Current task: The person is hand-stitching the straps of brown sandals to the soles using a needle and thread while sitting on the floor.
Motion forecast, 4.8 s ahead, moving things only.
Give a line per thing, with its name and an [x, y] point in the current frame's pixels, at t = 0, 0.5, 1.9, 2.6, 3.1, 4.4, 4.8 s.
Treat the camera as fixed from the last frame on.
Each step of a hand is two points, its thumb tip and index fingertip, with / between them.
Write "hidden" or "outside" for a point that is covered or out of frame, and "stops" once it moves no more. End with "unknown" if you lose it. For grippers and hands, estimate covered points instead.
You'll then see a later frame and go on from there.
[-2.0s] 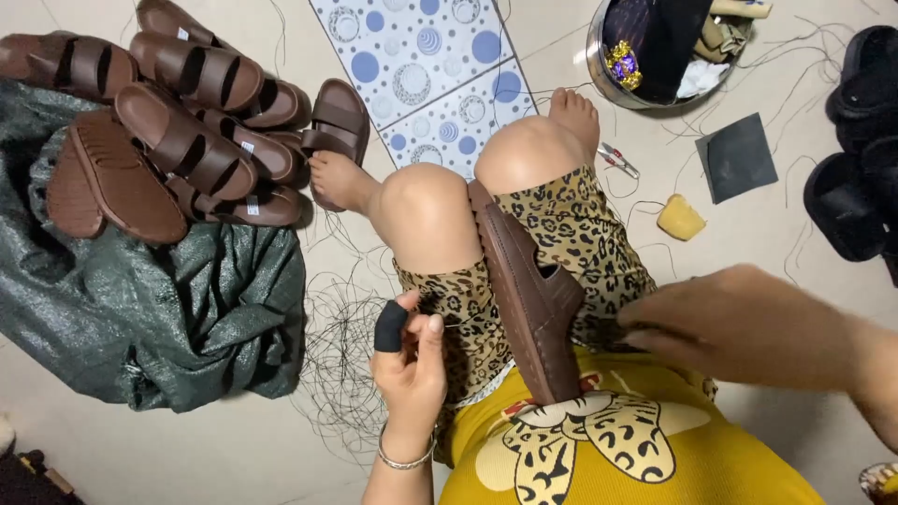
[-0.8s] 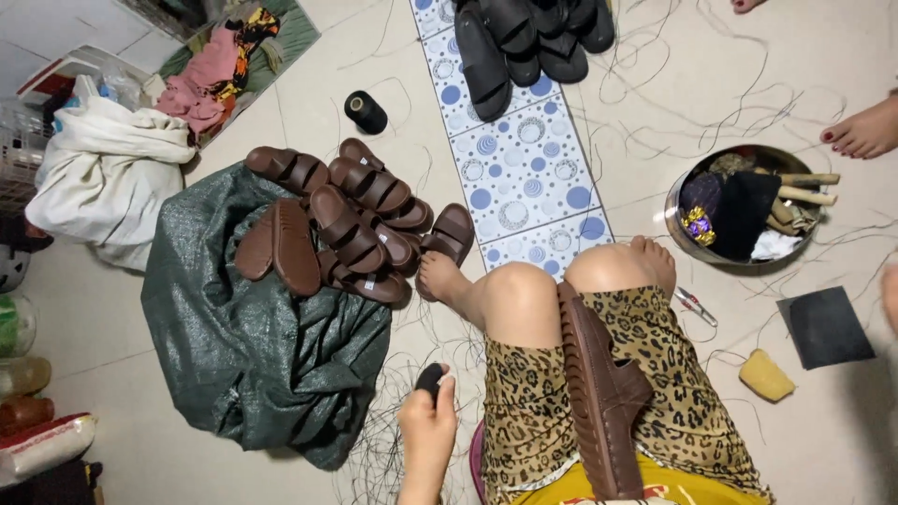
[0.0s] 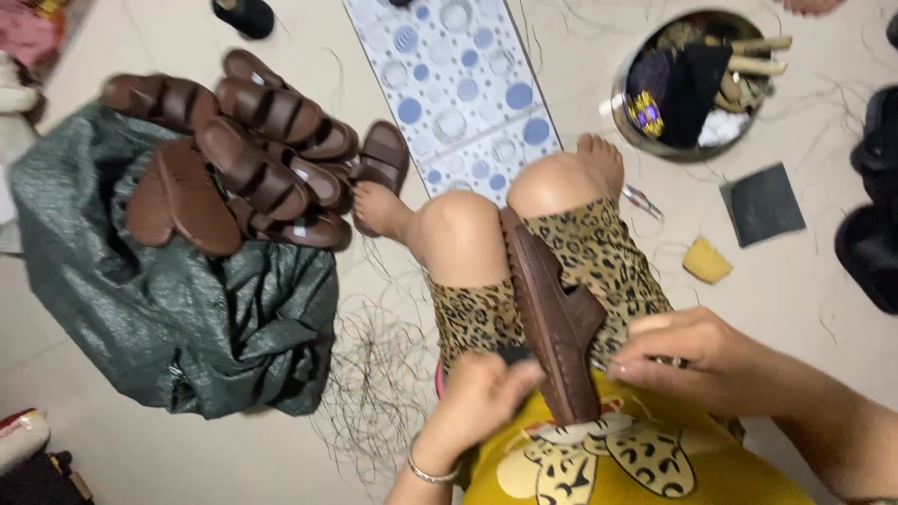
stitching awl: [665, 361] [610, 315] [606, 319] [604, 312] [626, 307] [564, 329] [577, 334]
dark stitching thread: [531, 335] [547, 332] hidden hidden [469, 330] hidden [522, 354]
left hand: [531, 365]/[498, 396] [549, 355]/[514, 372] [585, 425]/[535, 331] [560, 423]/[532, 331] [418, 334]/[428, 332] [556, 373]/[505, 284] [518, 383]/[527, 370]
right hand: [622, 375]/[609, 379] [591, 319]/[575, 346] [582, 322]/[559, 291] [592, 318]/[570, 296] [610, 310]/[591, 295] [584, 358]/[575, 345] [577, 349]/[563, 311]

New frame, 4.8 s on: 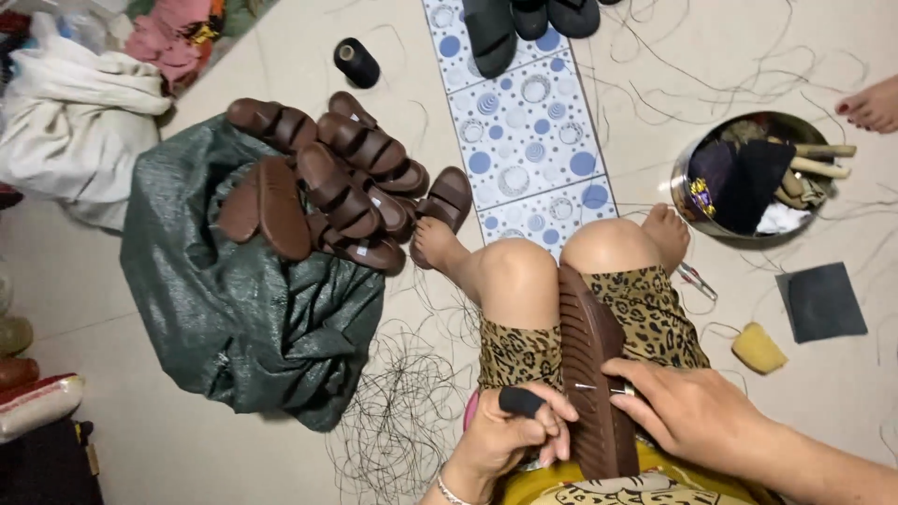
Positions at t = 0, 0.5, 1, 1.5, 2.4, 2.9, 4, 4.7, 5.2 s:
stitching awl: [620, 390] [732, 384] [697, 387] [704, 404] hidden hidden [635, 389] [633, 385] [617, 376]
dark stitching thread: [568, 396] [649, 380] [650, 379] [681, 348] [614, 331] [564, 318] hidden hidden [568, 372]
left hand: [561, 422]/[570, 412] [563, 395]/[566, 374] [532, 390]/[516, 376] [627, 420]/[619, 425] [556, 414]/[529, 427] [552, 327]/[546, 324] [580, 390]/[562, 319] [590, 411]/[562, 316] [542, 397]/[556, 389]
right hand: [619, 405]/[609, 366] [728, 406]/[688, 359] [670, 396]/[656, 407] [672, 362]/[648, 339] [769, 279]/[768, 271] [661, 434]/[661, 431] [662, 415]/[621, 379] [650, 417]/[611, 379] [617, 388]/[609, 360]

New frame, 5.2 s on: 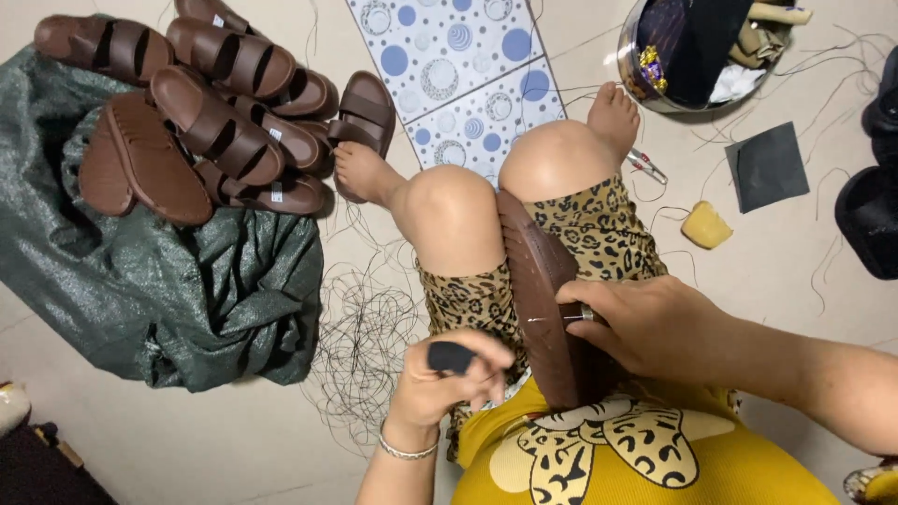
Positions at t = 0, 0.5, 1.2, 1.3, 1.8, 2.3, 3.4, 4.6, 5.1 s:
stitching awl: [575, 314] [735, 304] [629, 294] [624, 292] [579, 345] [772, 187] [635, 295] [568, 309] [710, 311]
dark stitching thread: [521, 328] [639, 325] [584, 303] [578, 300] hidden hidden [471, 293] [522, 307] [632, 322]
left hand: [494, 364]/[509, 349] [471, 340]/[458, 307] [583, 347]/[571, 364] [572, 342]/[566, 363] [529, 406]/[533, 405] [529, 372]/[538, 388] [430, 289]/[415, 265] [516, 327]/[511, 337] [483, 320]/[470, 306]
right hand: [576, 328]/[566, 298] [716, 320]/[664, 268] [592, 305]/[595, 314] [589, 299]/[590, 311] [551, 349]/[539, 345] [736, 182]/[731, 157] [643, 325]/[587, 289] [581, 320]/[565, 290] [687, 328]/[653, 291]

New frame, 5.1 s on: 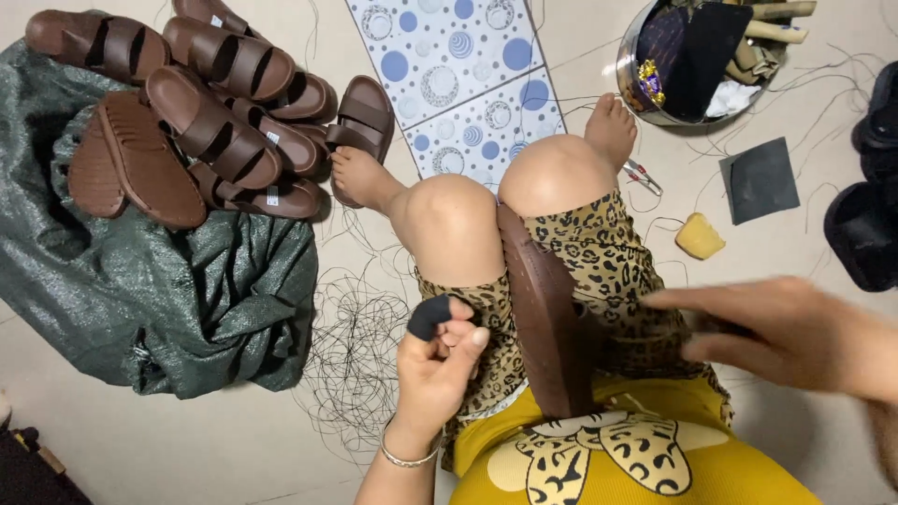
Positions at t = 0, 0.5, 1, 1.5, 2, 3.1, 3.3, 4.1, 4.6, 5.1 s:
brown sandal: [547, 311] [547, 311] [547, 311] [551, 301] [540, 302] [537, 284] [539, 286] [551, 314] stops
stitching awl: [707, 327] [675, 368] [765, 365] [674, 338] [672, 327] [632, 292] [632, 284] outside [642, 324] [735, 182]
dark stitching thread: [631, 338] [609, 376] [654, 359] [613, 348] [599, 351] [583, 308] [582, 307] [514, 298] [462, 292] [672, 196]
left hand: [481, 334]/[469, 319] [500, 349]/[480, 328] [548, 372]/[520, 361] [628, 402]/[583, 404] [634, 404]/[585, 402] [607, 360]/[598, 368] [607, 363]/[599, 374] [510, 371]/[509, 398] [388, 274]/[373, 270] [319, 248]/[322, 261]
right hand: [685, 343]/[651, 305] [640, 406]/[625, 393] [712, 391]/[691, 357] [635, 351]/[616, 339] [632, 333]/[613, 337] [602, 303]/[608, 311] [602, 297]/[601, 307] outside [625, 364]/[625, 370] [691, 204]/[683, 151]

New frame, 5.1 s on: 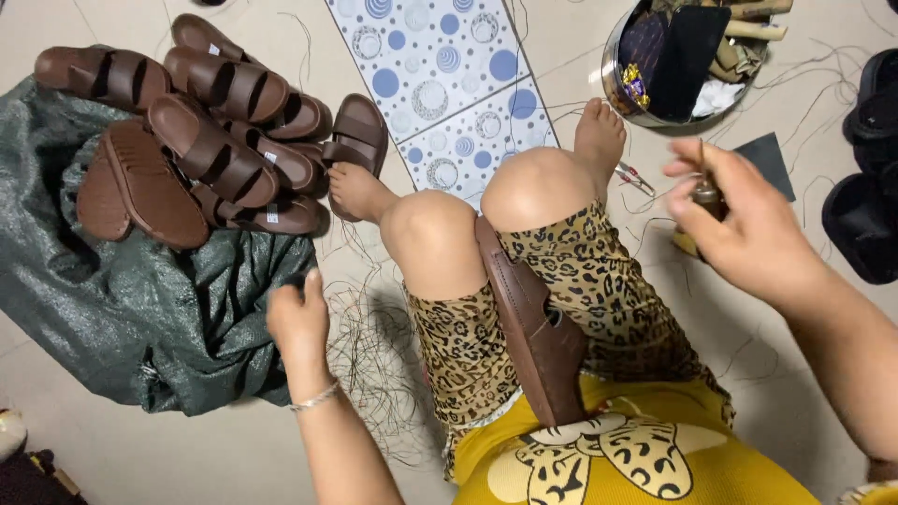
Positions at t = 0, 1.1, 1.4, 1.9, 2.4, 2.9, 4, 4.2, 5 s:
stitching awl: [706, 189] [541, 319] [553, 313] [694, 274] [689, 298] [682, 333] [634, 307] [627, 303] [667, 206]
dark stitching thread: [648, 203] [525, 296] [490, 322] [611, 301] [470, 323] [568, 321] [554, 316] [552, 315] hidden
left hand: [314, 265]/[318, 278] [515, 355]/[467, 302] [477, 337]/[476, 334] [484, 340]/[476, 311] [443, 338]/[440, 314] [456, 339]/[457, 316] [348, 331]/[336, 317] [507, 355]/[502, 360] [458, 380]/[476, 377]
right hand: [664, 212]/[656, 160] [543, 334]/[518, 296] [553, 329]/[532, 288] [678, 291]/[638, 256] [657, 431]/[670, 431] [637, 361]/[637, 359] [855, 113]/[861, 92] [595, 305]/[573, 266] [622, 216]/[616, 212]

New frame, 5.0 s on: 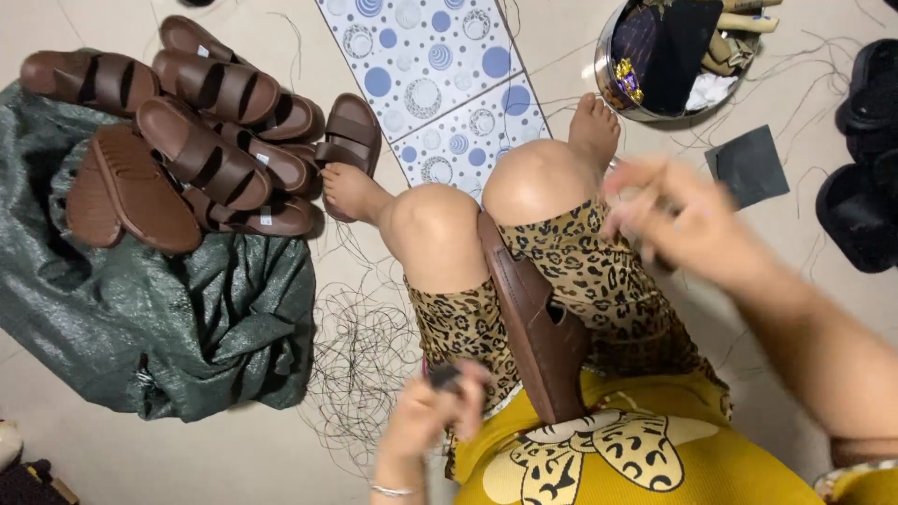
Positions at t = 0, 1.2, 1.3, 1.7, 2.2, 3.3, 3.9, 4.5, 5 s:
stitching awl: [659, 206] [545, 306] [549, 307] [648, 251] [578, 301] [596, 294] [581, 300] [611, 294] [635, 288]
dark stitching thread: hidden [497, 320] [498, 324] [593, 287] hidden [547, 305] [545, 318] hidden hidden
left hand: [455, 383]/[473, 380] [500, 340]/[502, 334] [479, 362]/[487, 348] [465, 321]/[468, 303] [503, 348]/[456, 279] [497, 329]/[499, 301] [507, 369]/[493, 379] [514, 420]/[512, 418] [480, 361]/[514, 344]
right hand: [615, 217]/[609, 213] [547, 321]/[527, 291] [554, 325]/[535, 292] [709, 288]/[655, 258] [587, 323]/[540, 304] [644, 304]/[591, 271] [566, 321]/[559, 303] [535, 341]/[519, 340] [610, 290]/[593, 245]

